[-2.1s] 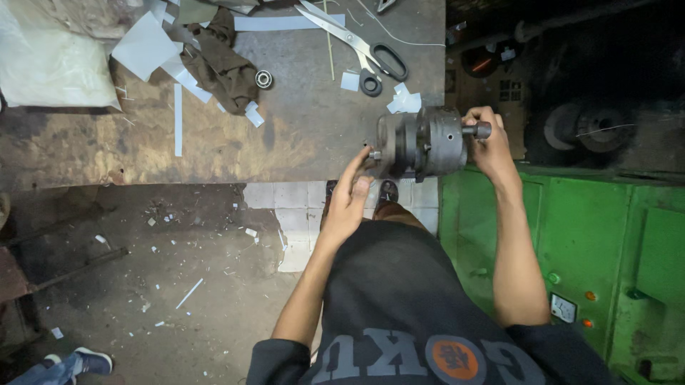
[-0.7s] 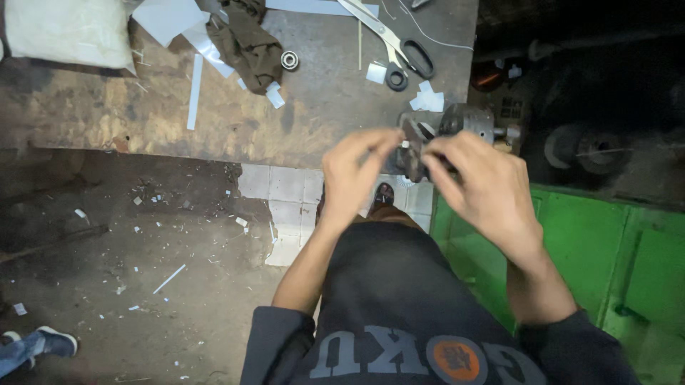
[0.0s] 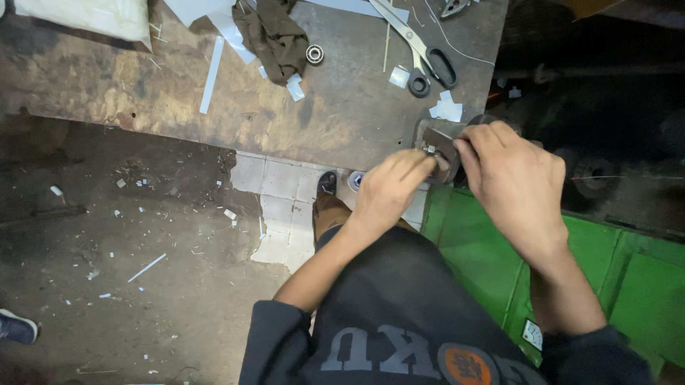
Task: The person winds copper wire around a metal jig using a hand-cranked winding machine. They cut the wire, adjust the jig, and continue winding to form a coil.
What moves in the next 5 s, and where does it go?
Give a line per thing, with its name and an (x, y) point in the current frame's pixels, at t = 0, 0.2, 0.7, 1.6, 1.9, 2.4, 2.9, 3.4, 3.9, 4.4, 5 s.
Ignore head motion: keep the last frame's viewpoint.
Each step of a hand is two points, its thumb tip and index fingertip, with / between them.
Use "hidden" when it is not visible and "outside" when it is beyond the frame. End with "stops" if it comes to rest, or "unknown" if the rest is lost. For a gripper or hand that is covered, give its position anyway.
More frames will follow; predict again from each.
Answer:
crank with wooden handle: (527, 151) (527, 151) (527, 151) (527, 151) (527, 151) (527, 151) (527, 151) (527, 151) (527, 151) (515, 153) (542, 105)
left hand: (419, 176)/(428, 157) (429, 150)/(429, 138) (411, 147)/(408, 125) (416, 135)/(419, 130) (425, 134)/(427, 130) (435, 132)/(438, 128) (434, 132)/(437, 129) (417, 145)/(425, 136) (417, 213)/(426, 212) (409, 220)/(414, 224) (406, 219)/(410, 225)
right hand: (456, 146)/(467, 141) (435, 185)/(448, 178) (426, 124)/(421, 111) (459, 194)/(460, 182) (446, 241)/(444, 222) (474, 199)/(486, 189) (504, 207)/(512, 199) (431, 232)/(434, 212) (473, 209)/(474, 202) (505, 158)/(511, 150) (556, 97)/(564, 90)

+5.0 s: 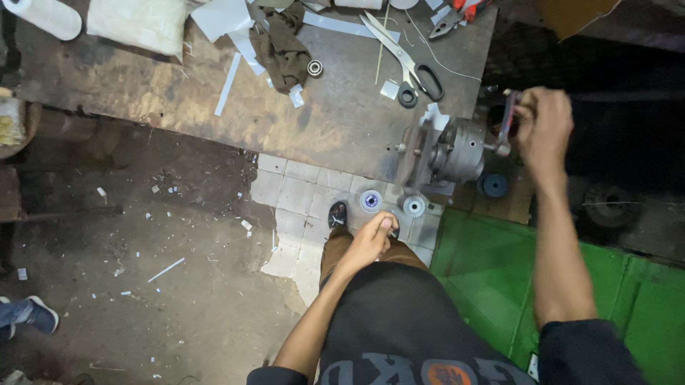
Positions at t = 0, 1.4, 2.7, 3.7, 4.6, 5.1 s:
crank with wooden handle: (510, 112) (532, 128) (492, 167) (495, 144) (500, 123) (500, 196)
right hand: (524, 106)/(529, 99) (553, 146)/(561, 136) (483, 190)/(490, 184) (499, 145)/(499, 133) (507, 121)/(512, 114) (500, 227)/(506, 208)

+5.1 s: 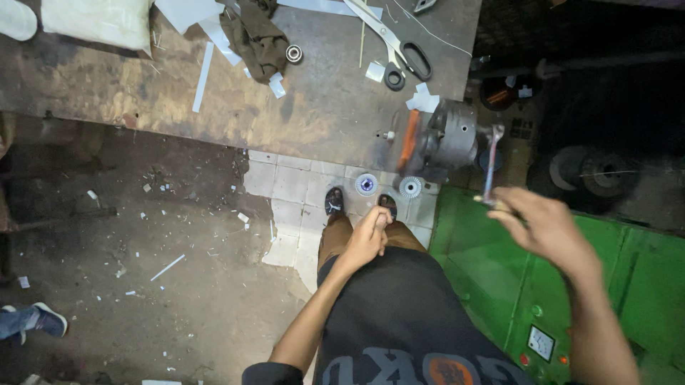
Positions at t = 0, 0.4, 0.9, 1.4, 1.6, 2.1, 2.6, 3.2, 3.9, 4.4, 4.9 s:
crank with wooden handle: (490, 180) (487, 101) (506, 163) (489, 102) (517, 78) (479, 157) (526, 99) (485, 110) (481, 157) (527, 93) (488, 138)
right hand: (492, 211)/(497, 191) (494, 101)/(496, 90) (515, 189)/(518, 171) (493, 98)/(499, 89) (535, 72)/(544, 68) (474, 179)/(477, 173) (545, 108)/(552, 102) (495, 110)/(493, 97) (474, 181)/(479, 172) (549, 97)/(559, 90) (480, 151)/(484, 145)

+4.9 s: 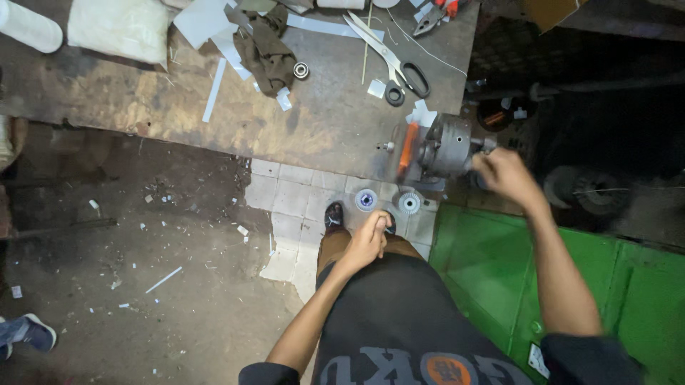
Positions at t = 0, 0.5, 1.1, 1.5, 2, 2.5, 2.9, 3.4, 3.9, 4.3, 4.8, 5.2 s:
crank with wooden handle: (481, 153) (508, 151) (489, 106) (493, 173) (493, 103) (475, 184) (500, 96) (474, 167) (521, 120) (478, 160) (512, 124) (474, 170)
right hand: (473, 165)/(477, 159) (524, 168)/(529, 157) (498, 97)/(504, 95) (501, 206)/(502, 194) (502, 98)/(511, 93) (471, 210)/(479, 202) (513, 92)/(525, 87) (467, 193)/(476, 187) (541, 131)/(551, 126) (469, 182)/(477, 176) (532, 135)/(543, 128) (465, 197)/(475, 188)

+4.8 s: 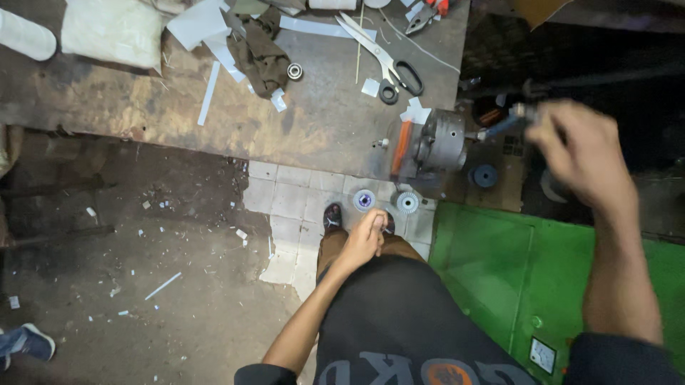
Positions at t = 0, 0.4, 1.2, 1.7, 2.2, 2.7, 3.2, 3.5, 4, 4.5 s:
crank with wooden handle: (510, 121) (471, 167) (496, 174) (483, 113) (497, 175) (489, 116) (500, 169) (478, 158) (522, 92) (476, 165)
right hand: (529, 132)/(540, 124) (462, 194)/(471, 184) (497, 211)/(508, 206) (492, 113)/(494, 99) (501, 210)/(513, 201) (496, 111)/(501, 102) (504, 202)/(517, 196) (471, 178)/(478, 172) (537, 95)/(555, 84) (470, 189)/(480, 182)

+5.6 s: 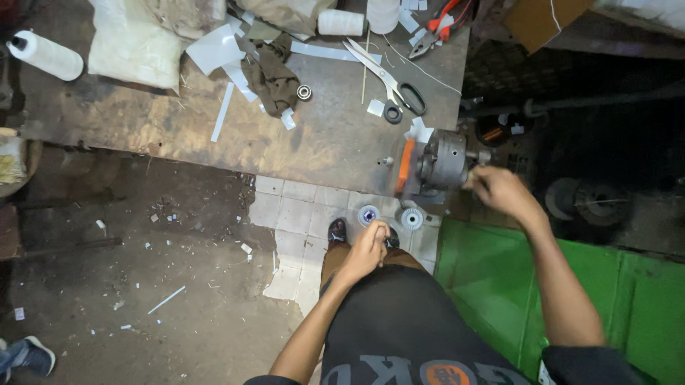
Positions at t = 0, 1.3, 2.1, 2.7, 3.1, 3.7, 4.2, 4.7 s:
crank with wooden handle: (476, 167) (477, 133) (474, 194) (475, 157) (479, 124) (503, 114) (504, 124) (519, 127)
left hand: (383, 229)/(387, 236) (384, 229)/(388, 235) (382, 229)/(387, 236) (382, 229)/(387, 237) (382, 224)/(388, 232) (387, 222)/(392, 229) (389, 222)/(396, 218) (389, 237)/(395, 229)
right hand: (470, 185)/(470, 180) (483, 129)/(487, 121) (478, 227)/(482, 207) (477, 165)/(468, 148) (486, 117)/(486, 101) (523, 108)/(522, 89) (522, 122)/(523, 102) (436, 211)/(435, 200)

